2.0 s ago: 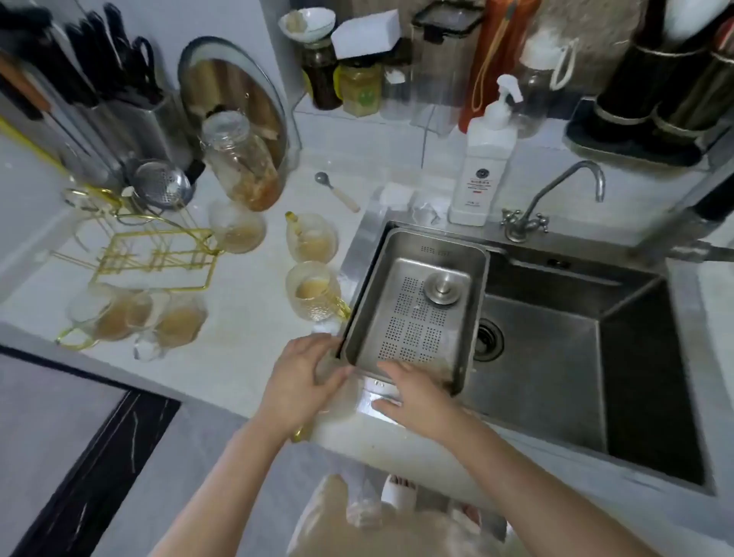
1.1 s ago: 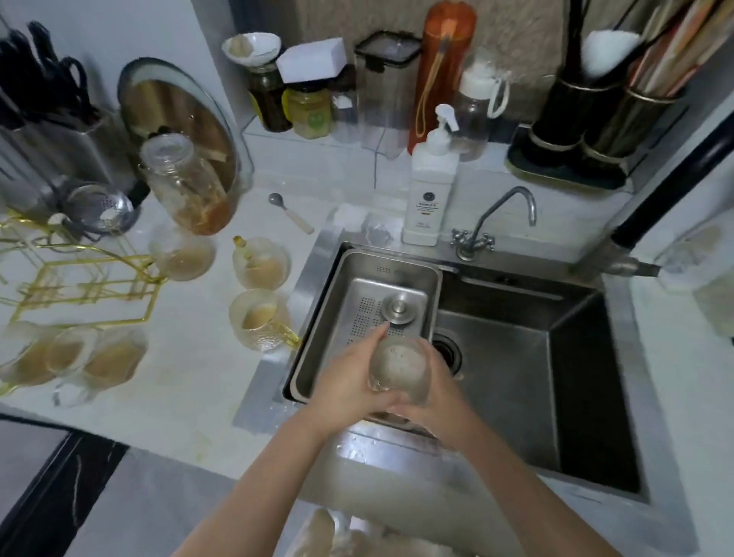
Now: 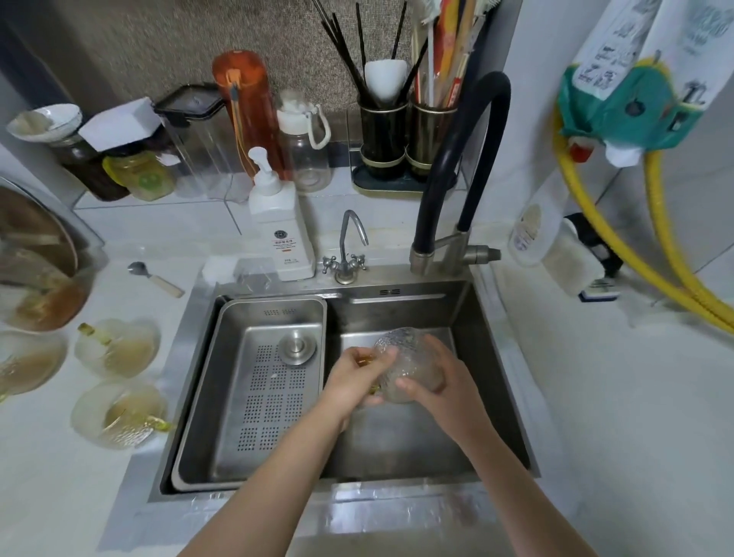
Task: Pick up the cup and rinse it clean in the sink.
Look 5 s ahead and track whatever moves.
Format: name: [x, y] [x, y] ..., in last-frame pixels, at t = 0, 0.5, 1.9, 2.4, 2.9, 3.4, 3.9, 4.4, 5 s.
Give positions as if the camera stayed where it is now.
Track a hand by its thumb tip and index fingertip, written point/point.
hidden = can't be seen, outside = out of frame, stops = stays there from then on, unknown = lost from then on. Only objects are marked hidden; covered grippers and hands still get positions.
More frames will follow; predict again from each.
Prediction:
textured glass cup with yellow handle: [407, 364] [410, 362] [434, 310] [427, 296] [423, 305] [422, 333] [407, 337] [417, 323] [407, 370]
left hand: [395, 347]/[381, 355] [383, 329]/[384, 350] [404, 316]/[400, 315] [398, 303]/[395, 302] [393, 312]/[391, 310] [393, 341]/[391, 340] [388, 342]/[375, 336] [401, 329]/[387, 322] [401, 348]/[385, 360]
right hand: [392, 381]/[411, 339] [405, 363]/[421, 330] [488, 262]/[505, 250] [499, 258]/[492, 265] [491, 261]/[491, 264] [410, 365]/[433, 305] [396, 370]/[414, 317] [399, 344]/[423, 309] [404, 353]/[425, 347]

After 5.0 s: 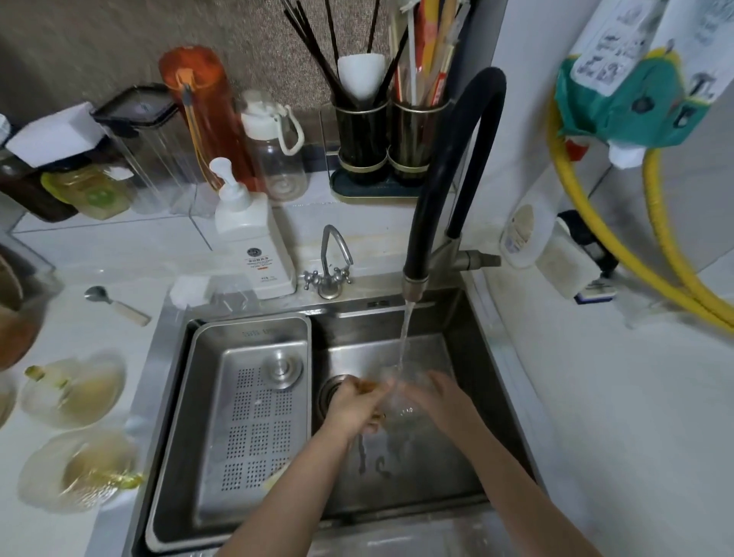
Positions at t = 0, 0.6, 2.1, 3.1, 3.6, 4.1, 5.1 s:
textured glass cup with yellow handle: [403, 396] [398, 372] [400, 370] [381, 327] [387, 320] [390, 323] [394, 329]
left hand: [395, 374]/[378, 386] [388, 355]/[373, 364] [387, 353]/[380, 354] [377, 306]/[365, 294] [393, 304]/[373, 281] [375, 292]/[382, 304] [403, 308]/[383, 284]
right hand: [399, 380]/[421, 367] [385, 371]/[413, 346] [386, 355]/[405, 339] [391, 324]/[379, 330] [389, 303]/[375, 308] [367, 342]/[362, 334] [402, 308]/[385, 318]

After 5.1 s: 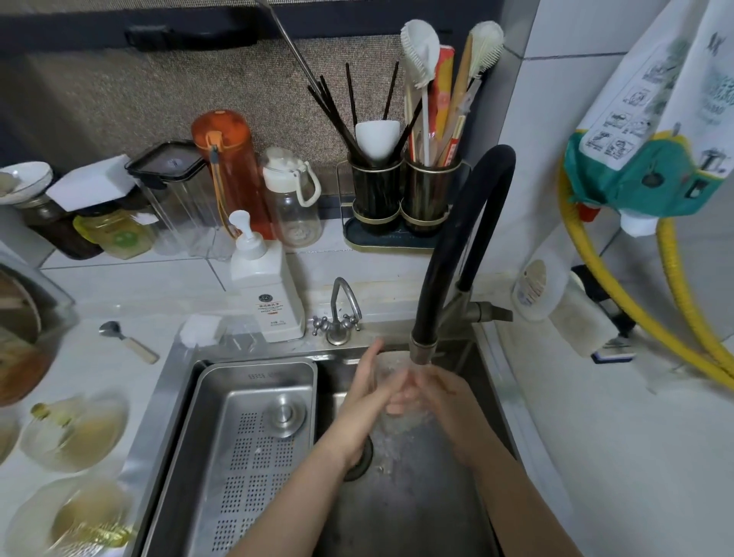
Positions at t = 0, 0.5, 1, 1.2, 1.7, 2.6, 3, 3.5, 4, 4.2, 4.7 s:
textured glass cup with yellow handle: [400, 388] [402, 395] [386, 398] [394, 391] [413, 391] [403, 391] [403, 393] [400, 395] [393, 397] [398, 397] [394, 419]
left hand: [410, 368]/[391, 338] [406, 364]/[393, 344] [387, 355]/[392, 358] [395, 366]/[383, 350] [394, 358]/[382, 362] [394, 354]/[370, 334] [402, 358]/[382, 341] [397, 363]/[380, 352] [387, 366]/[377, 358] [387, 363]/[375, 361] [359, 377]/[369, 397]
right hand: [410, 367]/[391, 375] [406, 364]/[390, 374] [380, 392]/[370, 392] [396, 377]/[388, 394] [382, 420]/[368, 398] [381, 424]/[369, 389] [380, 428]/[369, 390] [372, 402]/[370, 397] [382, 419]/[388, 409] [372, 418]/[365, 385] [382, 434]/[421, 375]

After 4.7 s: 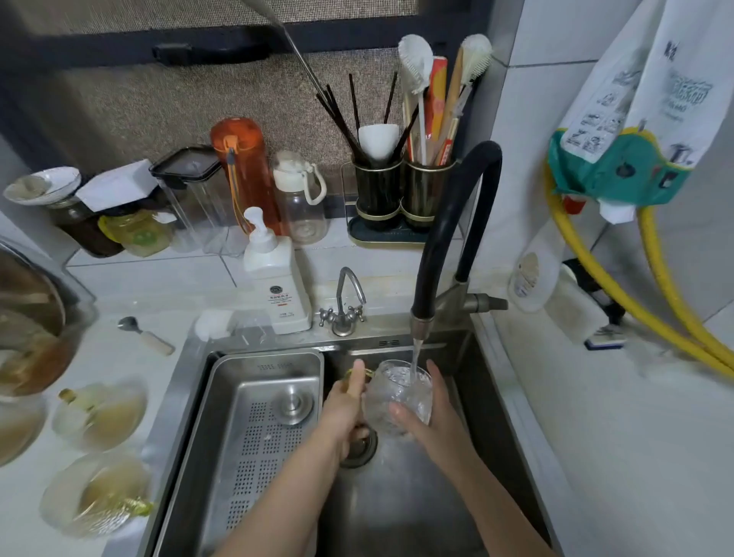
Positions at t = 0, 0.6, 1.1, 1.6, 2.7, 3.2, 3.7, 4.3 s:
textured glass cup with yellow handle: [397, 396] [392, 414] [407, 412] [400, 373] [398, 380] [429, 379] [434, 363] [418, 370]
left hand: [364, 358]/[373, 379] [378, 387]/[372, 385] [401, 372]/[390, 381] [403, 408]/[374, 348] [398, 393]/[385, 354] [425, 380]/[404, 362] [424, 358]/[420, 363] [406, 364]/[406, 360]
right hand: [385, 407]/[421, 355] [387, 424]/[400, 377] [407, 393]/[417, 373] [395, 396]/[404, 347] [406, 357]/[407, 339] [432, 358]/[433, 348] [465, 311]/[479, 305] [458, 339]/[453, 338]

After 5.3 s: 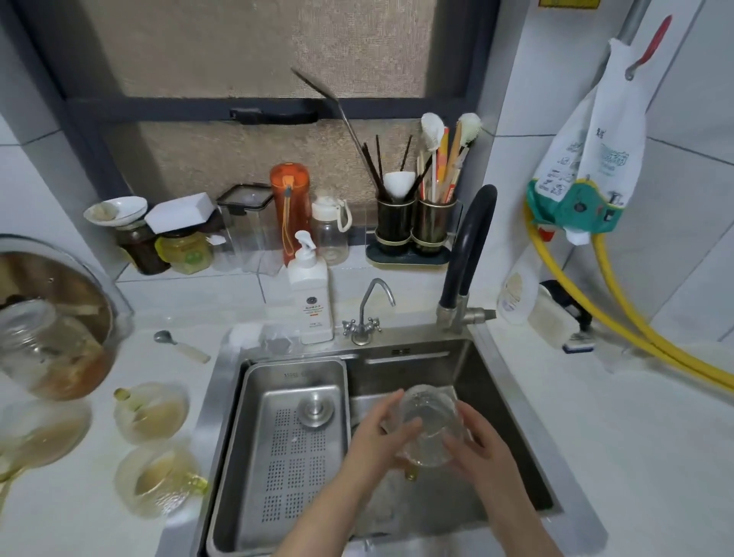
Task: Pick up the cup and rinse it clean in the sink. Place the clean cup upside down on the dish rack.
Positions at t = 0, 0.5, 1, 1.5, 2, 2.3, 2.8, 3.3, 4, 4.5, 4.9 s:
textured glass cup with yellow handle: [427, 426] [442, 418] [412, 424] outside outside outside outside outside outside outside outside
left hand: [423, 421]/[409, 391] [438, 411]/[419, 386] [408, 434]/[383, 399] outside outside outside outside outside outside outside outside
right hand: [438, 436]/[448, 402] [455, 419]/[459, 388] [426, 432]/[431, 389] outside/[136, 540] outside outside outside outside outside outside outside

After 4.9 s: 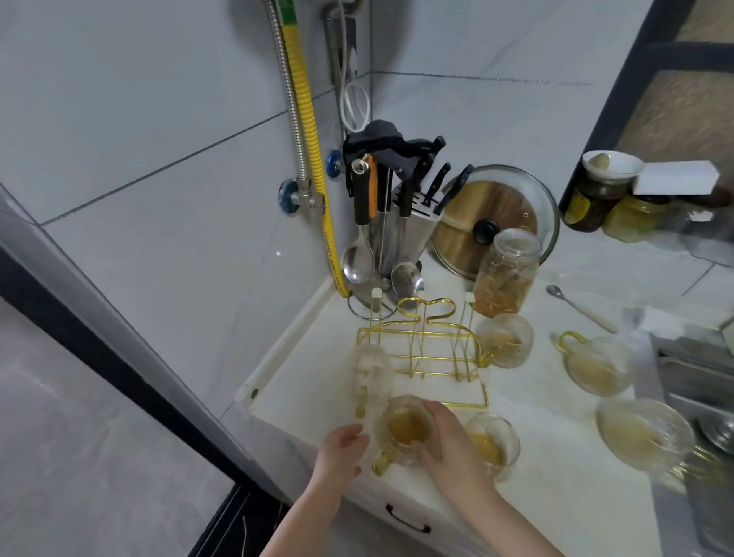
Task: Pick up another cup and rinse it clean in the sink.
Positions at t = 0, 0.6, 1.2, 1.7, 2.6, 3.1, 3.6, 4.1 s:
textured glass cup with yellow handle: [405, 430] [408, 427] [431, 421] [635, 457] outside outside outside outside
left hand: [365, 436]/[362, 428] [386, 425]/[383, 410] [410, 416]/[406, 402] [648, 472]/[631, 435] outside outside outside outside
right hand: [411, 435]/[420, 394] [397, 451]/[424, 402] [425, 450]/[460, 392] [666, 518]/[697, 447] outside outside outside outside

